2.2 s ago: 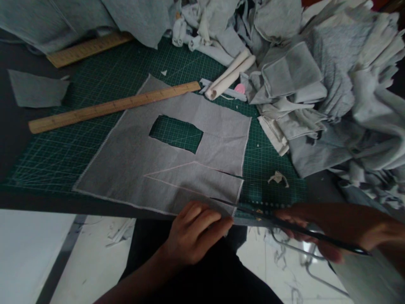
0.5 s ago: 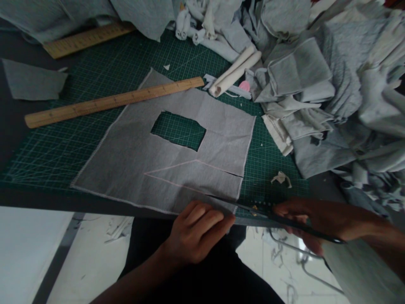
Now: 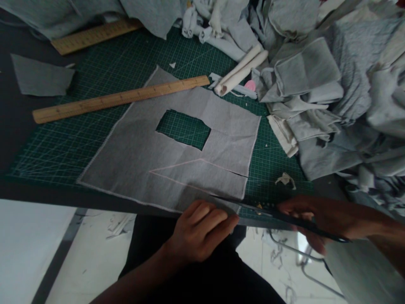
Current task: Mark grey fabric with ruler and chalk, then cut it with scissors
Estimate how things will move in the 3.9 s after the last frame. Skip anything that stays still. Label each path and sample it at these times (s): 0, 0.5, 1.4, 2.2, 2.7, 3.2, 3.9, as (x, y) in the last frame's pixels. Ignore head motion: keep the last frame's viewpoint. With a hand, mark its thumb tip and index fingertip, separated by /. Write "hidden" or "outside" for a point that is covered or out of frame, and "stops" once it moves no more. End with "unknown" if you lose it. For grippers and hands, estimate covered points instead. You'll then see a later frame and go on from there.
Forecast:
black tailor scissors: (277, 215) (276, 214) (260, 216) (254, 215) (251, 215) (250, 215) (246, 211)
left hand: (229, 222)/(236, 218) (230, 223)/(237, 218) (231, 228)/(239, 224) (232, 230)/(239, 224) (233, 230)/(239, 224) (233, 231)/(238, 226) (234, 240)/(240, 238)
right hand: (290, 231)/(300, 231) (301, 213)/(298, 232) (292, 246)/(276, 233) (267, 244)/(274, 236) (263, 232)/(276, 239) (262, 236)/(276, 239) (254, 239)/(265, 235)

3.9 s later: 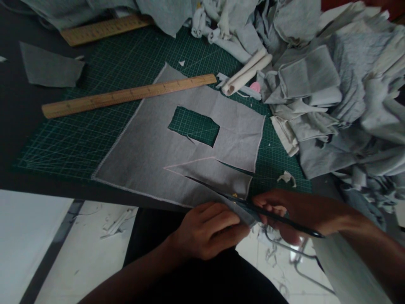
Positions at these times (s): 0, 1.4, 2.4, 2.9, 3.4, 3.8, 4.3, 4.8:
black tailor scissors: (251, 206) (240, 203) (241, 197) (241, 197) (240, 198) (234, 195) (234, 193) (229, 194)
left hand: (243, 231)/(248, 230) (244, 234)/(249, 232) (211, 218)/(222, 219) (218, 221)/(225, 220) (221, 219)/(226, 218) (228, 223)/(232, 222) (230, 221)/(235, 222) (230, 226)/(237, 223)
right hand: (260, 232)/(270, 228) (249, 223)/(262, 229) (267, 208)/(266, 217) (266, 202)/(261, 222) (261, 231)/(260, 218) (256, 234)/(259, 214) (258, 239)/(260, 211) (248, 237)/(255, 212)

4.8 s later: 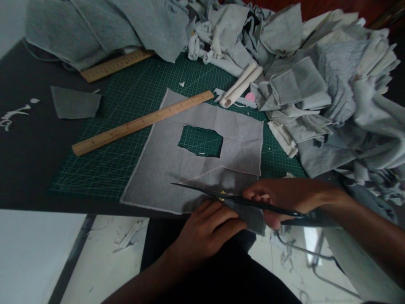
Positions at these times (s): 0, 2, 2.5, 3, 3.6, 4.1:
black tailor scissors: (237, 199) (231, 199) (249, 182) (267, 165) (263, 145) (269, 133)
grey fabric with rectangular hole: (197, 163) (197, 164) (197, 164) (198, 160) (196, 150) (194, 133)
left hand: (241, 229)/(247, 226) (241, 226)/(246, 225) (238, 230)/(240, 232) (215, 190)/(221, 180) (201, 171)/(209, 166) (190, 163)/(194, 160)
right hand: (259, 237)/(263, 214) (247, 232)/(256, 217) unknown

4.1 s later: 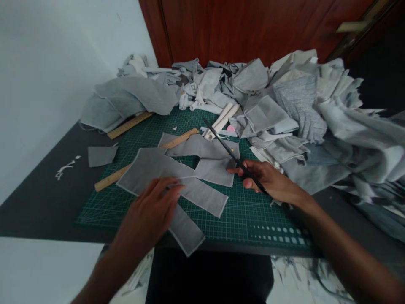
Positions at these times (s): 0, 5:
black tailor scissors: (239, 163) (250, 178)
grey fabric with rectangular hole: (180, 169) (178, 195)
left hand: (176, 195)/(183, 191) (179, 216)/(187, 226)
right hand: (236, 184)/(241, 180) (238, 197)/(252, 195)

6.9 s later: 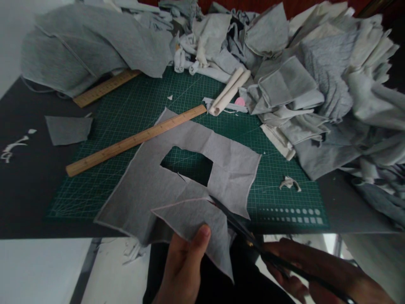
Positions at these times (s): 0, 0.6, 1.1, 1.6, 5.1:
black tailor scissors: hidden (246, 243) (241, 236) (239, 237) hidden
grey fabric with rectangular hole: (180, 186) (182, 189) (182, 190) (181, 192) (225, 150)
left hand: (207, 219)/(205, 213) (209, 225)/(212, 226) (216, 223)/(212, 231) (216, 225)/(212, 229) (222, 175)/(213, 170)

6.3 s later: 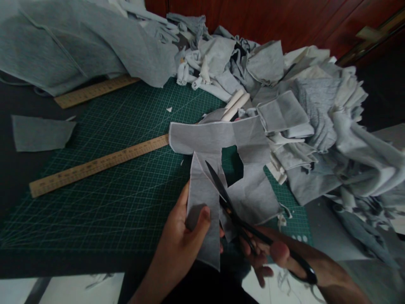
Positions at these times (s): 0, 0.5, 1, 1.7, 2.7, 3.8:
left hand: (216, 202)/(202, 182) (216, 203)/(202, 183) (215, 202)/(201, 185) (218, 204)/(204, 185) (218, 206)/(206, 190) (207, 187)/(204, 208)

